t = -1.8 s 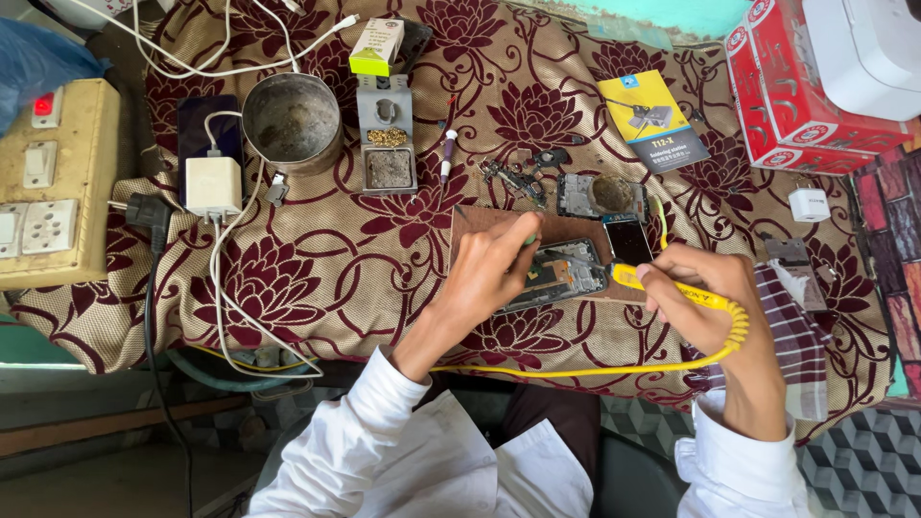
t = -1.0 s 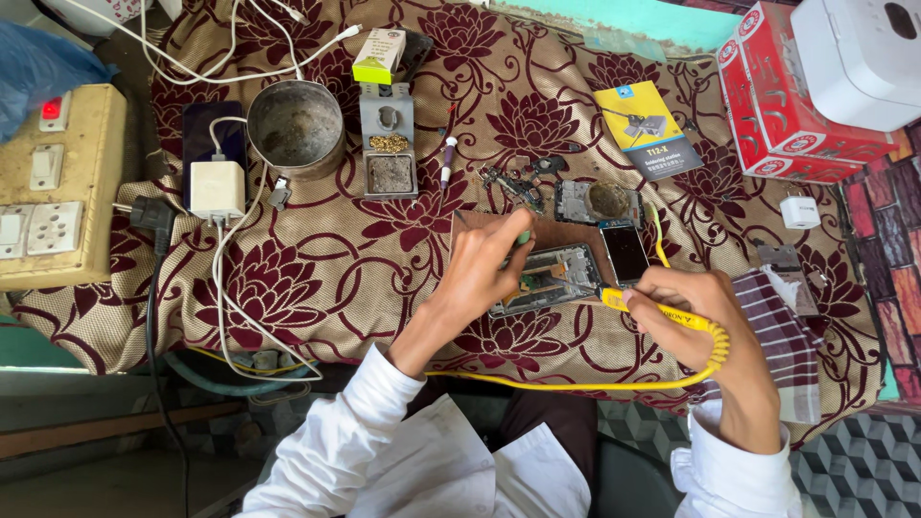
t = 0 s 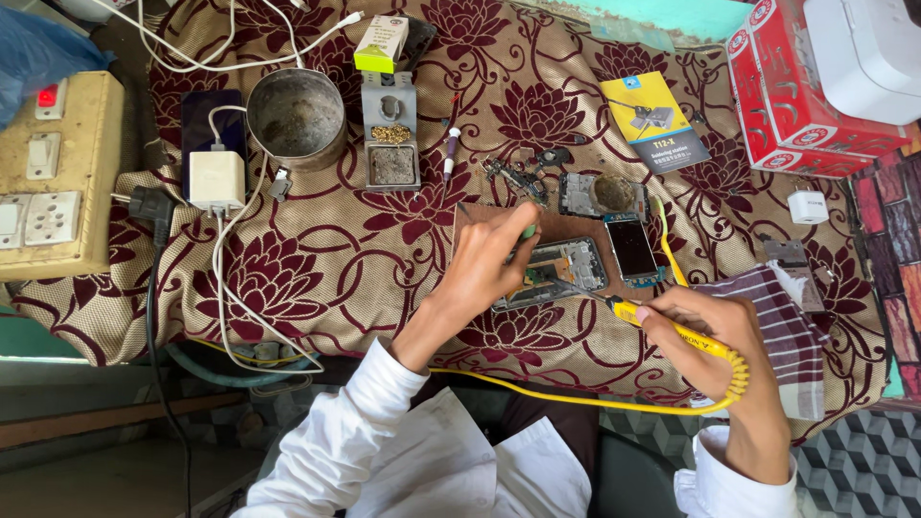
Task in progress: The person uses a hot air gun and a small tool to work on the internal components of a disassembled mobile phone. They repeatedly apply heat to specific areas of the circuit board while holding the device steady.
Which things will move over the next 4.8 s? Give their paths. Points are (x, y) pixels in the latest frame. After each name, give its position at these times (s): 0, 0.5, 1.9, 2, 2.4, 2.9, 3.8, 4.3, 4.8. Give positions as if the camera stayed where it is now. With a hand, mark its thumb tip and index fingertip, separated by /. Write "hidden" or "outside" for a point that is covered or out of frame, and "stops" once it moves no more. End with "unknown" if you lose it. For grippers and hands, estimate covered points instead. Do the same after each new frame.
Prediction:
yellow soldering iron: (669, 329) (664, 328) (664, 293) (666, 287) (665, 285) (665, 290) (662, 292) (664, 276) (661, 297)
right hand: (647, 318)/(649, 323) (641, 317)/(645, 326) (638, 291)/(650, 310) (641, 278)/(657, 302) (640, 283)/(646, 298) (634, 289)/(649, 303) (629, 297)/(636, 299) (637, 264)/(654, 293) (626, 303)/(636, 306)

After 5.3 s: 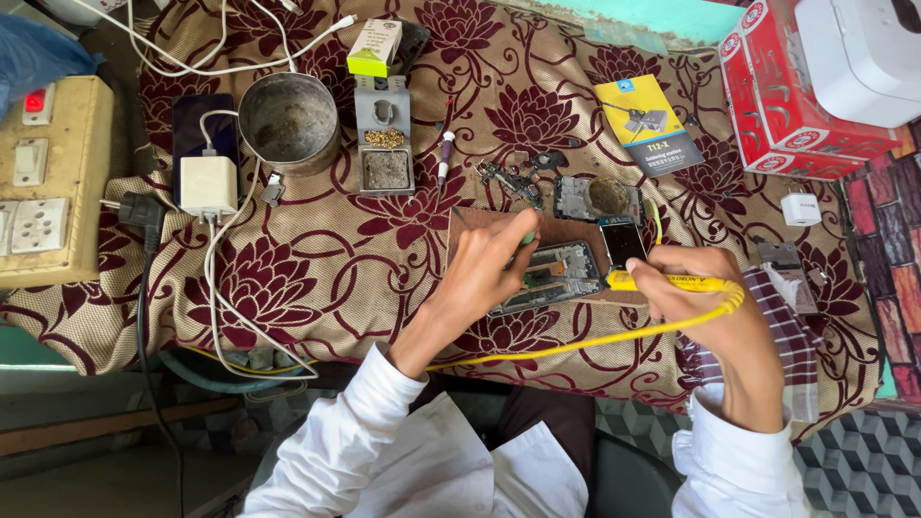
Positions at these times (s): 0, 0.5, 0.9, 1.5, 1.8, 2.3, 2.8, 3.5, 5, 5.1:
yellow soldering iron: (662, 282) (658, 306) (657, 315) (680, 332) (667, 331) (658, 330) (654, 334) (660, 338) (652, 305) (654, 295)
right hand: (636, 269)/(644, 291) (624, 303)/(635, 305) (623, 319)/(629, 296) (659, 323)/(663, 306) (645, 320)/(648, 310) (637, 320)/(640, 312) (634, 325)/(637, 319) (642, 325)/(648, 323) (625, 296)/(644, 315) (631, 283)/(645, 306)

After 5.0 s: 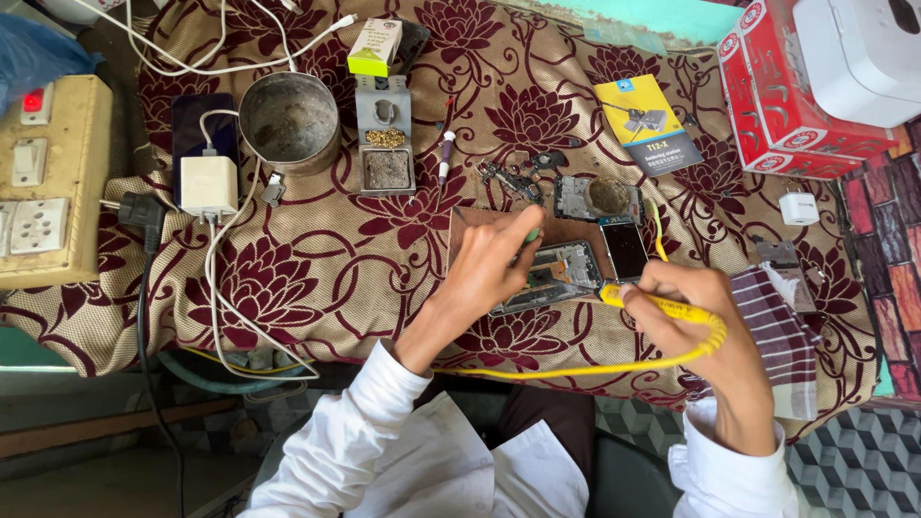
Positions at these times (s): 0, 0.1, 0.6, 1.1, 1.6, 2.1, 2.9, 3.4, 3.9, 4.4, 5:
yellow soldering iron: (655, 304) (656, 294) (655, 298) (655, 299) (679, 308) (668, 314) (666, 322) (654, 321) (658, 319) (664, 315) (655, 316)
right hand: (627, 295)/(647, 314) (633, 281)/(647, 305) (618, 296)/(639, 309) (624, 292)/(639, 305) (654, 294)/(656, 308) (644, 298)/(645, 310) (644, 304)/(644, 311) (634, 304)/(634, 314) (640, 303)/(642, 314) (645, 297)/(647, 304) (635, 300)/(636, 311)

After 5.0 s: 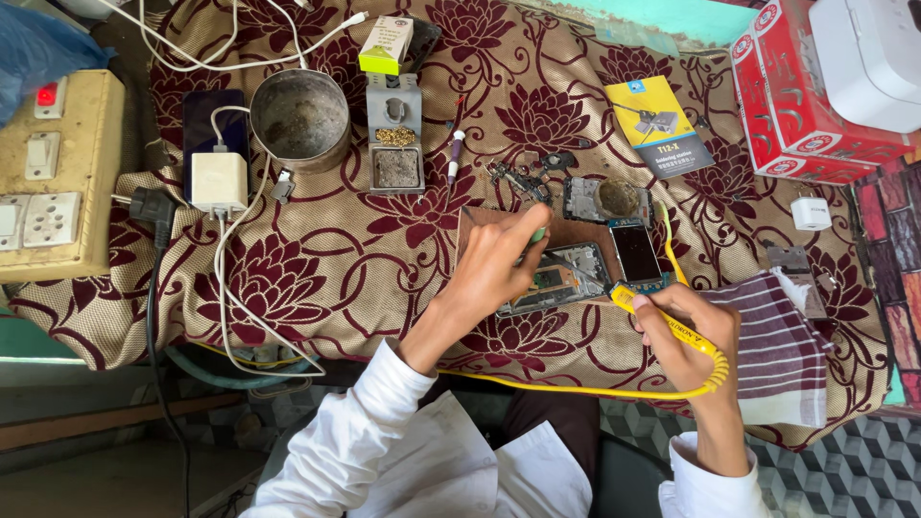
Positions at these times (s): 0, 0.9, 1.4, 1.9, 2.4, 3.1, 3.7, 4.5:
yellow soldering iron: (661, 318) (675, 317) (668, 349) (657, 333) (665, 341) (666, 350) (670, 354) (661, 366)
right hand: (640, 302)/(641, 313) (655, 301)/(653, 308) (649, 331)/(649, 341) (640, 315)/(641, 323) (648, 323)/(648, 331) (648, 331)/(652, 341) (654, 335)/(662, 346) (644, 347)/(647, 355)

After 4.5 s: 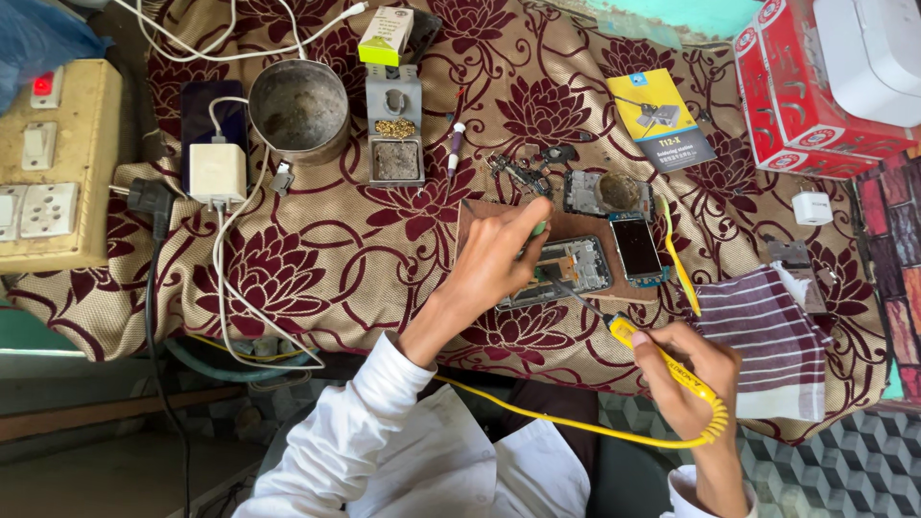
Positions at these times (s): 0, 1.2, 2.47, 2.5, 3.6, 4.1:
yellow soldering iron: (658, 358) (647, 346) (632, 281) (632, 279) (639, 274) (644, 271)
right hand: (641, 340)/(643, 348) (626, 324)/(637, 343) (606, 273)/(631, 280) (607, 271)/(631, 278) stops

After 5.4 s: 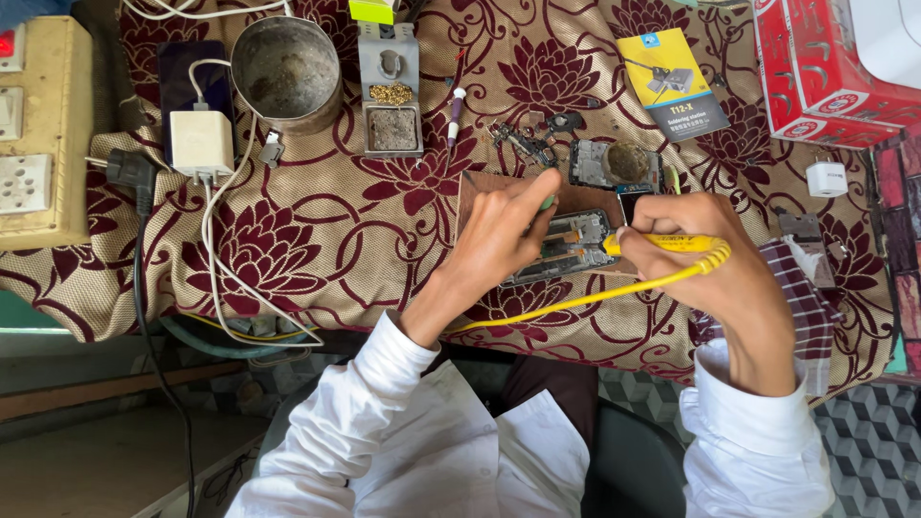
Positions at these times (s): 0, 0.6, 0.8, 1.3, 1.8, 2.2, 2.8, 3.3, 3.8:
yellow soldering iron: (659, 245) (668, 245) (675, 239) (705, 278) (679, 302) (666, 316) (663, 288) (661, 274) (676, 244)
right hand: (634, 245)/(651, 252) (638, 240)/(659, 255) (643, 233)/(661, 249) (672, 257)/(677, 281) (650, 293)/(648, 279) (635, 308)/(642, 294) (632, 272)/(654, 291) (627, 267)/(652, 281) (644, 238)/(657, 259)

